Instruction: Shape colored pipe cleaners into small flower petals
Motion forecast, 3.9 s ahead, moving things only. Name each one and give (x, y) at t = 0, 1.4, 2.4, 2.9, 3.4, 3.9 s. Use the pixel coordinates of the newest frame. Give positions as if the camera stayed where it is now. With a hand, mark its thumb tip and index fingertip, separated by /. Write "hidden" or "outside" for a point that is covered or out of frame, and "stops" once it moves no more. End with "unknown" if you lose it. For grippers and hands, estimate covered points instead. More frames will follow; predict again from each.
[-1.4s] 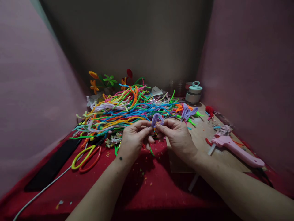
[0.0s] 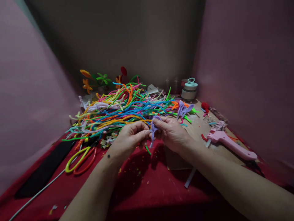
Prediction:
purple pipe cleaner petal: (154, 127) (154, 129) (151, 121) (154, 124) (150, 121) (145, 125)
left hand: (152, 132)/(149, 136) (155, 134)/(153, 138) (152, 128)/(150, 132) (152, 131)/(153, 133) (151, 128)/(149, 129) (150, 128)/(150, 129)
right hand: (153, 119)/(155, 124) (153, 123)/(157, 128) (153, 129)/(154, 130) (154, 130)/(155, 132) (152, 128)/(149, 129) (146, 134)/(148, 139)

